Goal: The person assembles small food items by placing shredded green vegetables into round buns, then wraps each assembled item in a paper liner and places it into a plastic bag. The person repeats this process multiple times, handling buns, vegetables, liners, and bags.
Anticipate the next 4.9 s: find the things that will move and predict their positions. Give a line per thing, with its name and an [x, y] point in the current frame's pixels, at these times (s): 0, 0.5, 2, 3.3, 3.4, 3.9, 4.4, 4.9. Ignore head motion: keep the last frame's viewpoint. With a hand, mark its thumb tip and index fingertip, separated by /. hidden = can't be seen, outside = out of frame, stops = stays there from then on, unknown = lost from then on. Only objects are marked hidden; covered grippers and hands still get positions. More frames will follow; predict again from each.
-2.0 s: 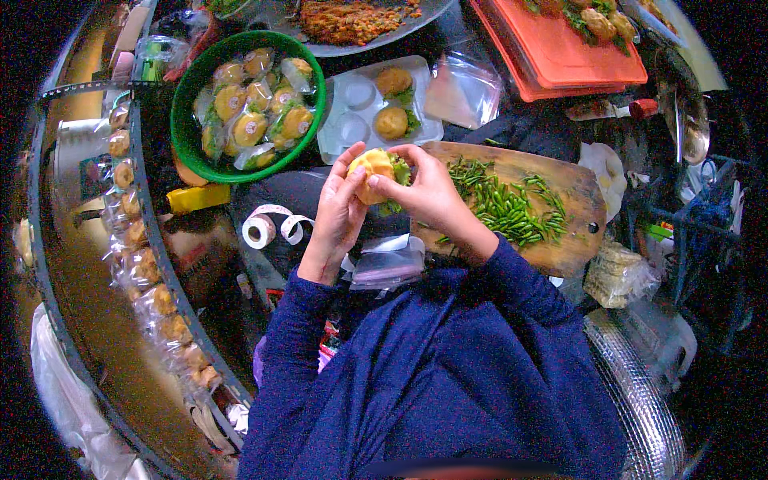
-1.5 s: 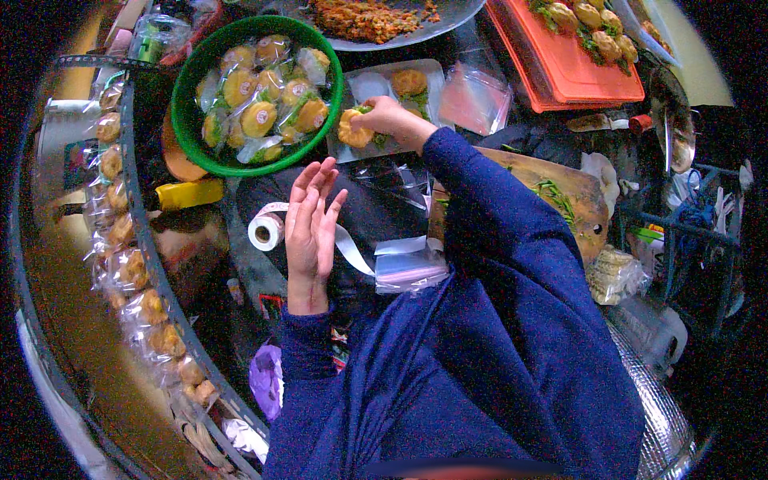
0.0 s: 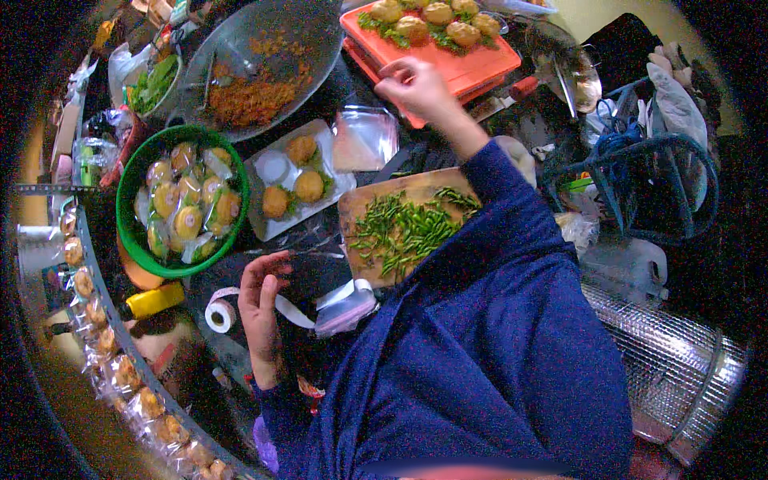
round filled bun with large lettuce leaf: [412, 29] [413, 29] [390, 224] [376, 90] [378, 88] [376, 47] [379, 19] [393, 19]
plastic container with orange lid: [432, 50] [432, 50] [432, 50] [425, 55] [426, 54] [445, 15] outside outside
left hand: [272, 275]/[275, 256] [304, 255]/[306, 239] [375, 222]/[375, 193] [370, 71]/[386, 72] [370, 67]/[387, 66] [368, 14]/[396, 20] outside outside
right hand: [375, 90]/[385, 77] [378, 35]/[408, 18] [517, 175]/[522, 171] [495, 40]/[498, 50] [499, 40]/[501, 51] [533, 8]/[532, 18] [546, 1]/[544, 11] [551, 1]/[553, 11]

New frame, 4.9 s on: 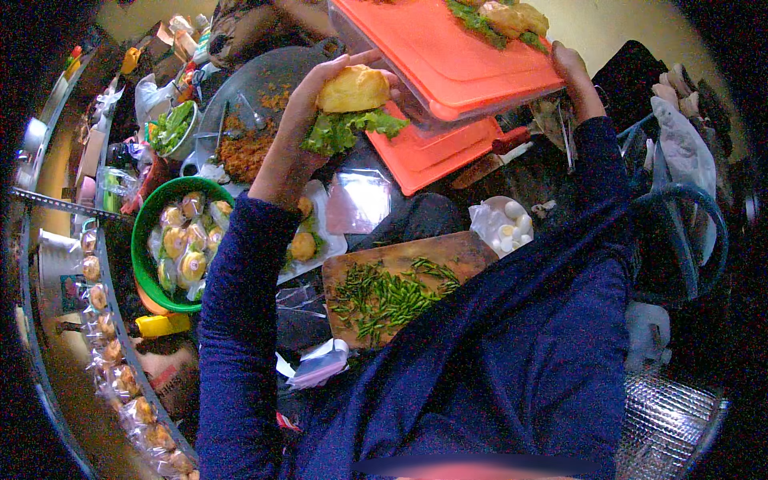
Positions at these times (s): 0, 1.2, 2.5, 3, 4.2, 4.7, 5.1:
round filled bun with large lettuce leaf: [353, 95] [371, 119] [379, 170] [385, 181] [317, 322] [307, 320] [303, 316]
plastic container with orange lid: [450, 53] [452, 63] [418, 126] [424, 131] [389, 147] [425, 128] [425, 128]
left hand: [340, 55]/[382, 56] [357, 84]/[396, 77] [371, 149]/[387, 158] [381, 161]/[390, 166] [294, 321]/[309, 278] [277, 320]/[302, 284] [278, 323]/[296, 280]
right hand: [546, 40]/[550, 51] [549, 51]/[551, 59] [489, 107]/[496, 113] [498, 128]/[501, 127] [318, 324]/[317, 290] [456, 155]/[456, 160] [448, 160]/[454, 160]

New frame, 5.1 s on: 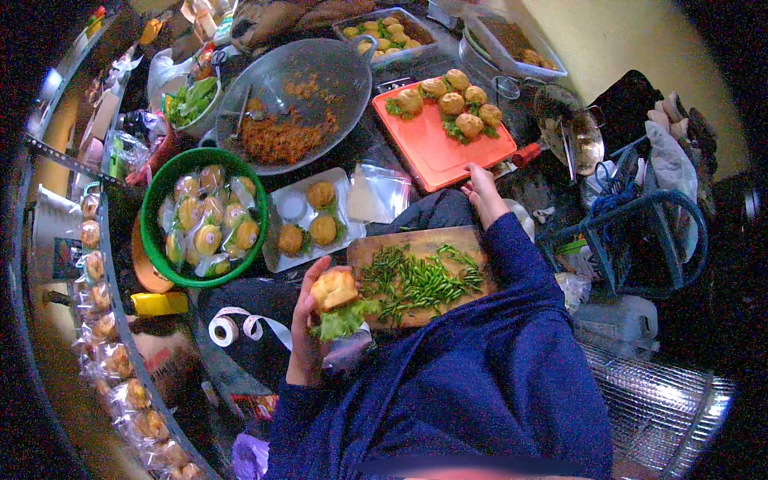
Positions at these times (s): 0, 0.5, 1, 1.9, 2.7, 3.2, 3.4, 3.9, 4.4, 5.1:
round filled bun with large lettuce leaf: [335, 292] [334, 283] [328, 296] [305, 300] [316, 274] [323, 275] [327, 274] [323, 274] [321, 277] [303, 257]
boiled egg slice: hidden hidden hidden hidden hidden hidden hidden hidden [519, 239] [538, 229]
left hand: [312, 295]/[326, 257] [324, 296]/[317, 243] [319, 302]/[303, 249] [279, 302]/[292, 274] [308, 294]/[311, 246] [315, 296]/[314, 246] [320, 291]/[318, 247] [321, 301]/[315, 246] [325, 300]/[311, 247] [302, 278]/[296, 230]
right hand: [463, 163]/[466, 163] [358, 288]/[352, 256] [341, 309]/[338, 270] [322, 314]/[324, 277] [517, 248]/[520, 240] [514, 245]/[518, 243] [512, 247]/[517, 243] [513, 249]/[518, 245] [515, 246]/[520, 244] [540, 229]/[546, 229]

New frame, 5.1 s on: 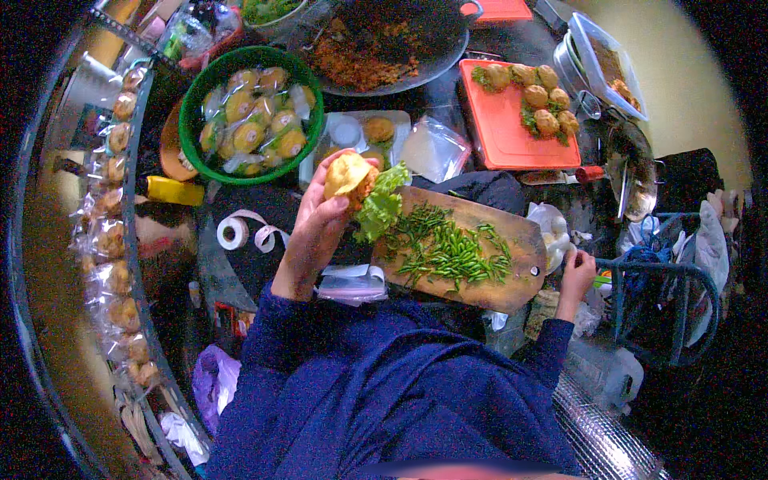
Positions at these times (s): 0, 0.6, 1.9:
round filled bun with large lettuce leaf: [353, 180] [345, 188] [374, 183]
boiled egg slice: [570, 248] [544, 202] [528, 228]
left hand: [346, 200]/[353, 151] [338, 208]/[347, 159] [376, 207]/[369, 154]
right hand: [573, 249]/[577, 252] [556, 202]/[550, 197] [527, 227]/[532, 228]

